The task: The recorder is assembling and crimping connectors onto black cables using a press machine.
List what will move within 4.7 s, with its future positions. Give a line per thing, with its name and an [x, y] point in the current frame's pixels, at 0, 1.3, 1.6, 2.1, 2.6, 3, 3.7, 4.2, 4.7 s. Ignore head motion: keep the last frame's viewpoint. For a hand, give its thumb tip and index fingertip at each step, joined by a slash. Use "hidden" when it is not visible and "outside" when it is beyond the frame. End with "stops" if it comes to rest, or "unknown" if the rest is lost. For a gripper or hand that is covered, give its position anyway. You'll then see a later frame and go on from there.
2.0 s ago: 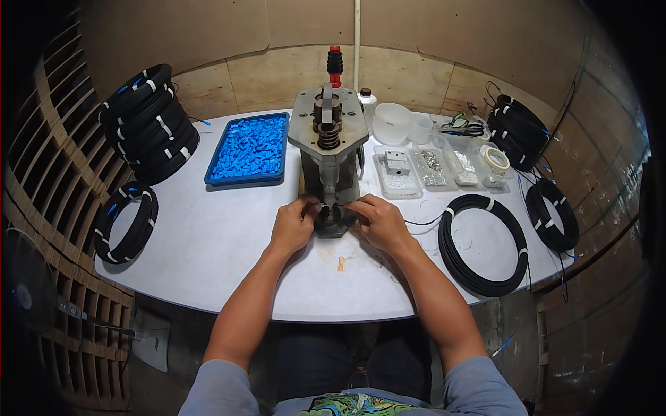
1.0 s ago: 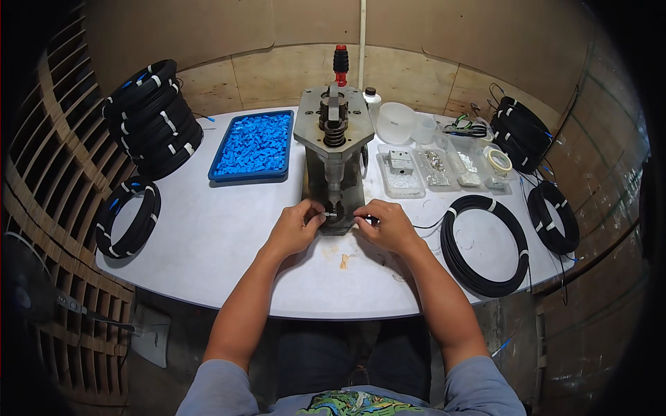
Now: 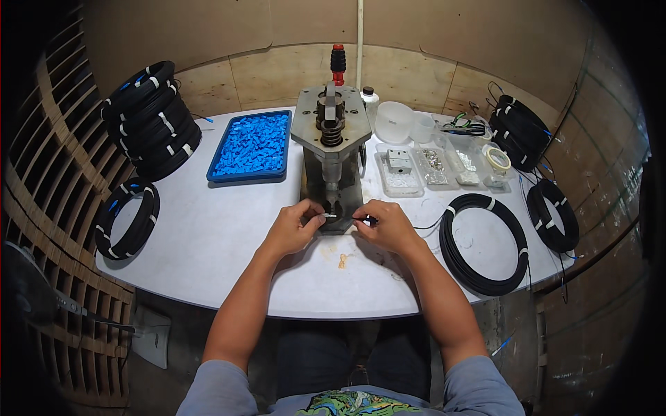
black cable end with white connector: [349, 217] [440, 168] [432, 150] [433, 150] [428, 151] [425, 150] [432, 153] stops
left hand: [323, 220]/[319, 215] [359, 228]/[353, 225] [419, 175]/[412, 172] [432, 149]/[432, 155] [430, 153]/[430, 160] [427, 152]/[426, 159] [430, 157]/[434, 163] stops
right hand: [359, 224]/[357, 217] [433, 174]/[437, 173] [428, 161]/[430, 161] [429, 162]/[427, 163] [422, 171]/[428, 167] [424, 170]/[427, 168] [431, 171]/[434, 174] [431, 170]/[434, 175] [428, 172]/[433, 167]

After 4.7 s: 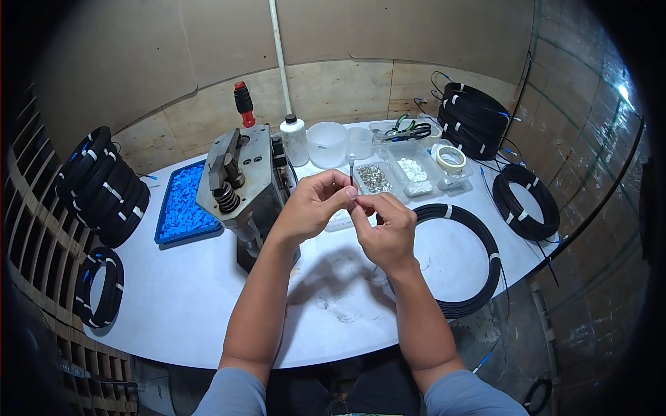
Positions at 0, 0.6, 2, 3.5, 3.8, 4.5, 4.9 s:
right hand: [353, 205]/[357, 199] [353, 200]/[345, 200] [351, 201]/[343, 205] [350, 202]/[341, 209] stops

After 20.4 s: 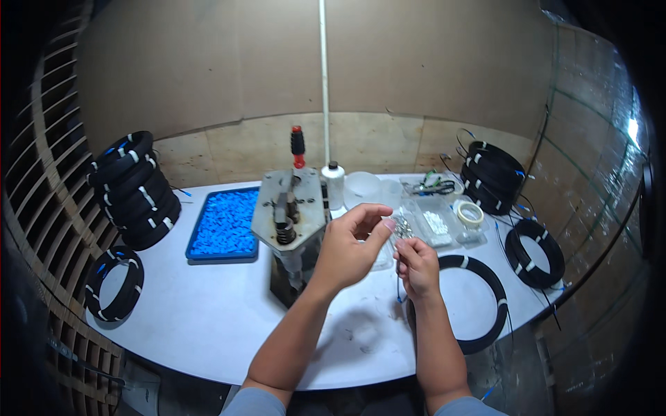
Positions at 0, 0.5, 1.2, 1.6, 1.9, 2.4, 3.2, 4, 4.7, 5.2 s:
black cable end with white connector: [399, 235] [411, 230] [409, 234] [404, 236] [403, 236] [401, 237] [402, 231] [399, 233] stops
small blue connector housing: hidden hidden hidden hidden hidden [221, 214] [358, 168] [389, 210] [392, 217] [394, 217]
left hand: [389, 221]/[387, 213] [220, 178]/[213, 163] [225, 234]/[224, 232] [226, 236]/[226, 233] [225, 233]/[225, 228] [225, 212]/[227, 204] [349, 177]/[354, 153] [385, 211]/[384, 202] [391, 217]/[393, 205] [393, 219]/[395, 207]

